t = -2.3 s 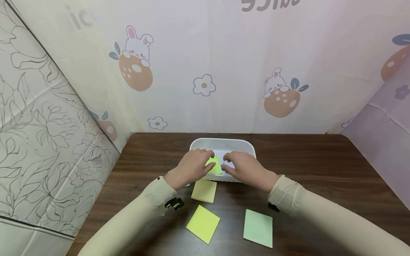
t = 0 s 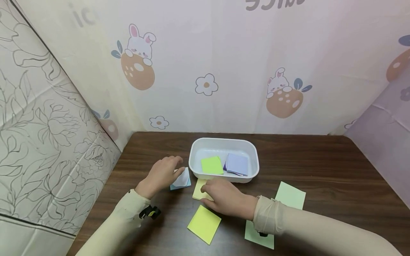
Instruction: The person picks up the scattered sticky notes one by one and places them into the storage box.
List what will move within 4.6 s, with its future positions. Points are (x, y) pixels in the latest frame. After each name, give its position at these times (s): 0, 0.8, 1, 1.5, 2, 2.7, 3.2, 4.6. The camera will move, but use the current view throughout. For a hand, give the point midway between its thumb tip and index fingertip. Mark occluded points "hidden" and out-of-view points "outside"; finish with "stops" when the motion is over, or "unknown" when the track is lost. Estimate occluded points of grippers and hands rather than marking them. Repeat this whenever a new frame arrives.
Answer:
light blue sticky note pad: (181, 178) (181, 178) (180, 178) (180, 179) (180, 180) (180, 178) (178, 177) (179, 161)
left hand: (189, 167) (184, 175) (184, 177) (184, 178) (182, 173) (182, 171) (181, 169) (180, 154)
right hand: (208, 199) (206, 208) (206, 208) (206, 208) (205, 205) (203, 203) (202, 201) (197, 187)

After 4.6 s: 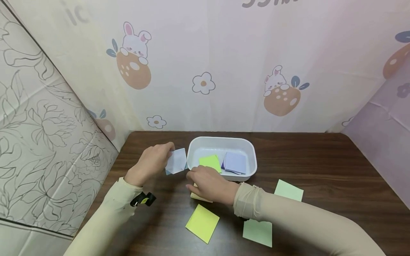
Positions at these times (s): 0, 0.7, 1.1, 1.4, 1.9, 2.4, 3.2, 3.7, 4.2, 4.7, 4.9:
light blue sticky note pad: (176, 161) (178, 158) (182, 156) (184, 156) (187, 155) (191, 154) (195, 153) (198, 153) (201, 155) (203, 158) (204, 159)
left hand: (177, 154) (180, 150) (184, 149) (186, 148) (189, 147) (193, 146) (197, 145) (201, 145) (204, 148) (207, 151) (208, 153)
right hand: (195, 186) (192, 179) (194, 176) (196, 171) (200, 168) (204, 167) (211, 167) (213, 167) (216, 167) (221, 167) (222, 168)

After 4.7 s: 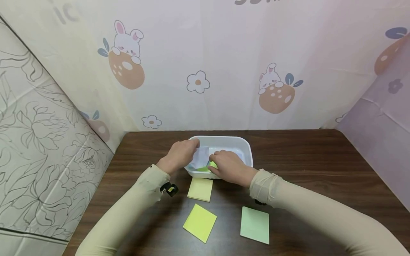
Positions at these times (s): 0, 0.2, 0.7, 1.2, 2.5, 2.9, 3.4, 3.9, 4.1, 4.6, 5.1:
left hand: (203, 150) (203, 152) (205, 153) (206, 154) (208, 153) (208, 154) (209, 155) (211, 152) (213, 151) (220, 154) (230, 161)
right hand: (217, 166) (218, 167) (217, 167) (217, 166) (219, 167) (218, 166) (217, 166) (220, 165) (222, 163) (230, 163) (242, 166)

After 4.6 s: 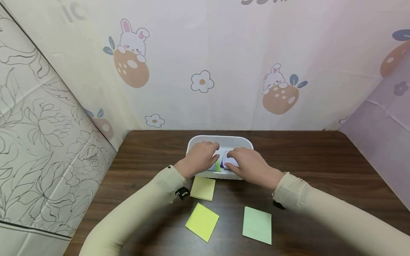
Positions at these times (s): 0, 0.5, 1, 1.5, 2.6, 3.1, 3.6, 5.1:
pale green sticky note pad: hidden (283, 197) (283, 197) (283, 197) (285, 193) (285, 191) (284, 189) (274, 170)
left hand: (224, 154) (234, 161) (243, 169) (252, 182) (255, 196) (254, 197) (256, 197) (259, 184)
right hand: (234, 163) (245, 166) (257, 172) (270, 177) (287, 189) (287, 183) (285, 181) (275, 162)

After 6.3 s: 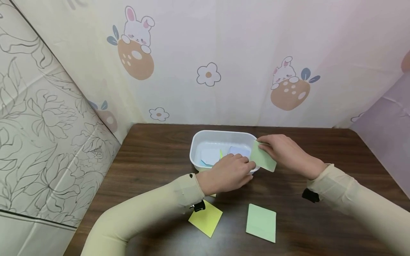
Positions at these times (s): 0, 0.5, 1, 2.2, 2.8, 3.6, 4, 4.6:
pale green sticky note pad: (263, 156) (258, 153) (251, 151) (243, 160) stops
left hand: (258, 174) (255, 172) (250, 168) (239, 164) (241, 164) (242, 162) (242, 162) (238, 166)
right hand: (265, 145) (260, 142) (253, 140) (242, 153) (240, 153) (241, 150) (243, 153) (244, 160)

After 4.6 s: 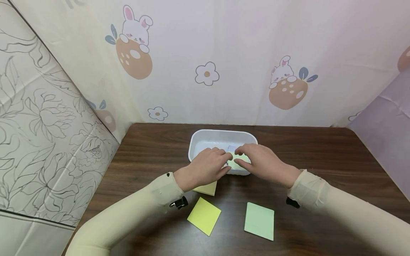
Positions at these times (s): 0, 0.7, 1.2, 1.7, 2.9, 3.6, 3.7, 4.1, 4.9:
left hand: (236, 165) (234, 174) (228, 180) (223, 187) (212, 185) (213, 187) (214, 188) (214, 183) (213, 177)
right hand: (242, 159) (238, 174) (236, 186) (235, 195) (231, 199) (231, 199) (230, 199) (229, 197) (228, 192)

